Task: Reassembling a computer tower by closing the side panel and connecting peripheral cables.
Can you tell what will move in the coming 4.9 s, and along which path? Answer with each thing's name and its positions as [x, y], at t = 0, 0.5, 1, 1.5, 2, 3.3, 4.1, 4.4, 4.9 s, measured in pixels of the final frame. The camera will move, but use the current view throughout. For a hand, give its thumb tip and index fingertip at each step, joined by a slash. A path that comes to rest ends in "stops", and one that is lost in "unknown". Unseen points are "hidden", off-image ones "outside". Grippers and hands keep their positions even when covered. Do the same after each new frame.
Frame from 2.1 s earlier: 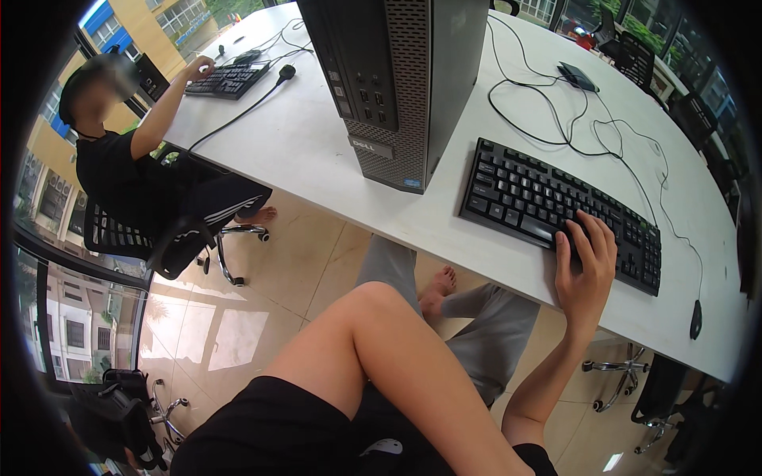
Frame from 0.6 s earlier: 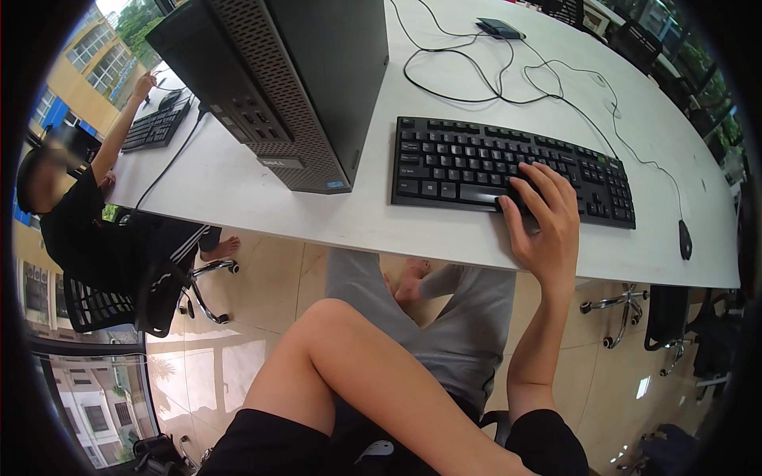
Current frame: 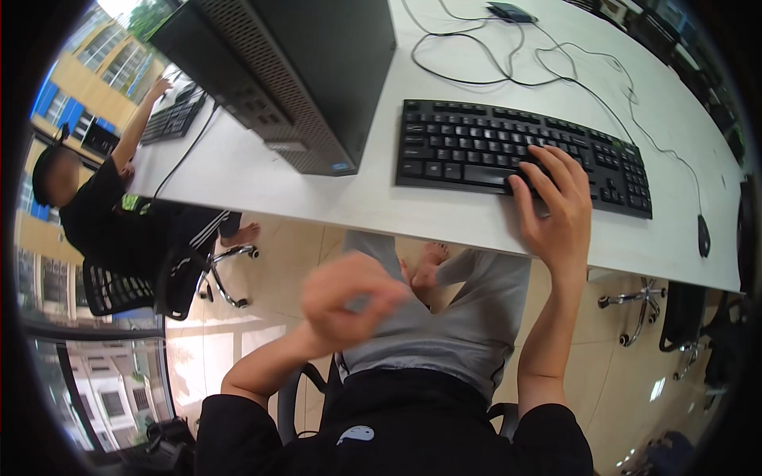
black Dell computer tower: [298, 71] [298, 71] [298, 71] [298, 71] [291, 47] [299, 28] stops
left hand: [397, 294]/[393, 291] [377, 235]/[366, 191] [478, 200]/[429, 130] [337, 147]/[230, 132] [350, 116]/[271, 112] [363, 119]/[269, 112] stops
right hand: [518, 180]/[527, 166] [515, 179]/[525, 161] [506, 194]/[523, 165] [513, 187]/[531, 159] [513, 186]/[531, 159] [542, 208]/[518, 112] [538, 211]/[516, 112] stops

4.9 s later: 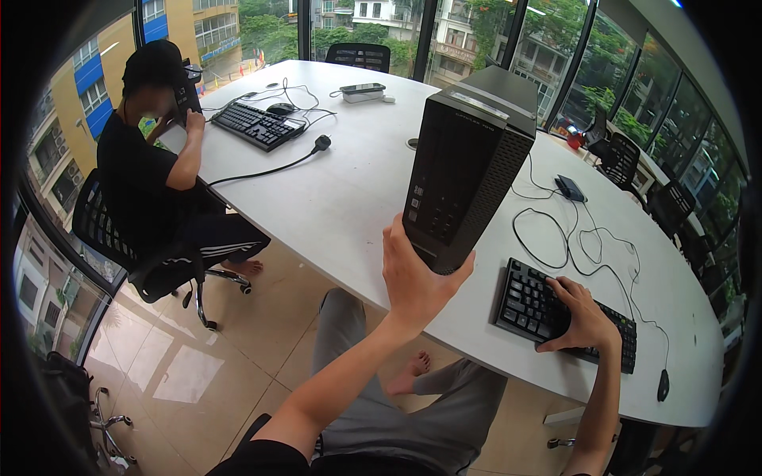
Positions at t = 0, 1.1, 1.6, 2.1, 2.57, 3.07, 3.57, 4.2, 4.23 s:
black Dell computer tower: [472, 164] [471, 165] [471, 167] [470, 166] [457, 174] stops
left hand: [467, 254]/[407, 210] [467, 255]/[407, 211] [467, 254]/[408, 211] [463, 259]/[404, 209] [399, 303]/[360, 254] [270, 435]/[256, 413] [266, 439]/[256, 417] [332, 344]/[296, 299] [355, 322]/[317, 264]
right hand: [542, 356]/[551, 280] [540, 359]/[552, 280] [526, 350]/[550, 287] [517, 351]/[531, 319] [486, 421]/[489, 420] outside outside outside outside

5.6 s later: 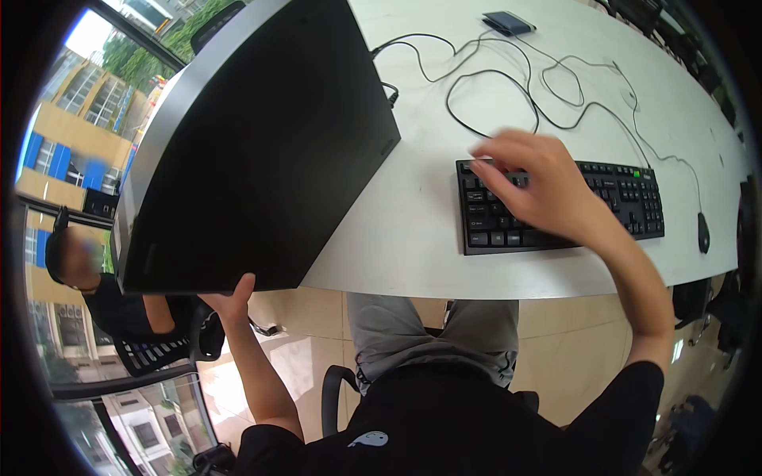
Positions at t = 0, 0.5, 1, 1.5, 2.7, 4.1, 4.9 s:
black Dell computer tower: [262, 155] [255, 145] [269, 144] [270, 149] [282, 155] [266, 154] [271, 151]
thick black power cable: [393, 93] [393, 93] [391, 99] [396, 103] [411, 118] [403, 101] [403, 101]
left hand: [249, 275]/[196, 244] [40, 285]/[36, 187] [276, 45]/[234, 19] [263, 42]/[249, 10] [281, 40]/[264, 6] [255, 35]/[252, 5] [254, 31]/[255, 4]
right hand: [481, 168]/[480, 158] [396, 114]/[385, 107] [414, 109]/[388, 116] [414, 110]/[391, 115] [433, 126]/[415, 121] [383, 73]/[381, 68] [386, 66]/[378, 61]

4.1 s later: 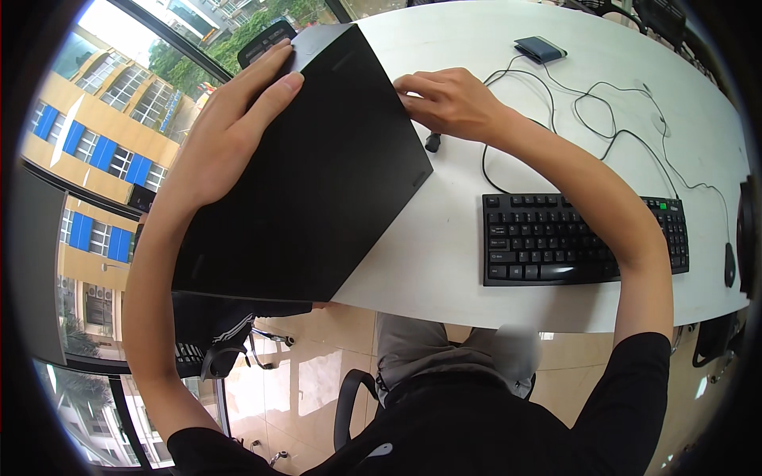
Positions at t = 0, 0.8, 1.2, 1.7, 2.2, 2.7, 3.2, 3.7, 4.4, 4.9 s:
black Dell computer tower: [304, 178] [309, 177] [312, 183] [313, 206] [314, 195] [312, 185] [314, 193] [309, 183] [329, 167] [317, 181]
black keyboard USB cable: [542, 125] [542, 125] [542, 125] [542, 125] [542, 125] [510, 116] [511, 117] [548, 121] [546, 79] [496, 116]
thin black mouse USB cable: [613, 86] [602, 82] [594, 81] [577, 81] [593, 85] stops
left hand: [284, 81]/[282, 47] [283, 79]/[285, 47] [318, 70]/[285, 52] [268, 75]/[276, 105] [297, 62]/[295, 94] [292, 62]/[287, 56] [274, 82]/[271, 56] [272, 82]/[273, 50] [288, 82]/[282, 49] [324, 52]/[293, 43]
right hand: [411, 107]/[407, 104] [413, 101]/[405, 97] [416, 101]/[406, 96] [425, 92]/[414, 88] [458, 48]/[450, 28] [393, 86]/[381, 76] [426, 75]/[412, 79] [478, 9]/[480, 8] [410, 65]/[418, 56] [413, 52]/[421, 49]

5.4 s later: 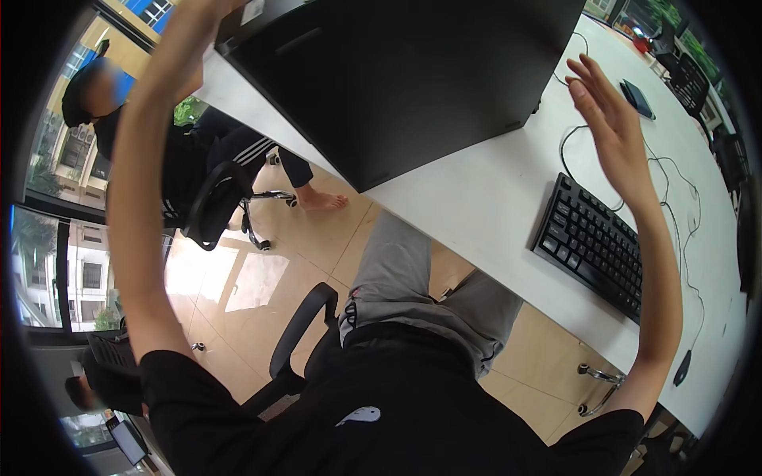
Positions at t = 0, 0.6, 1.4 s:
black Dell computer tower: [399, 77] [387, 84] [521, 92]
left hand: outside [276, 165]/[302, 113] [343, 59]/[370, 41]
right hand: [573, 85]/[576, 55] [496, 41]/[513, 51] [659, 173]/[611, 116]

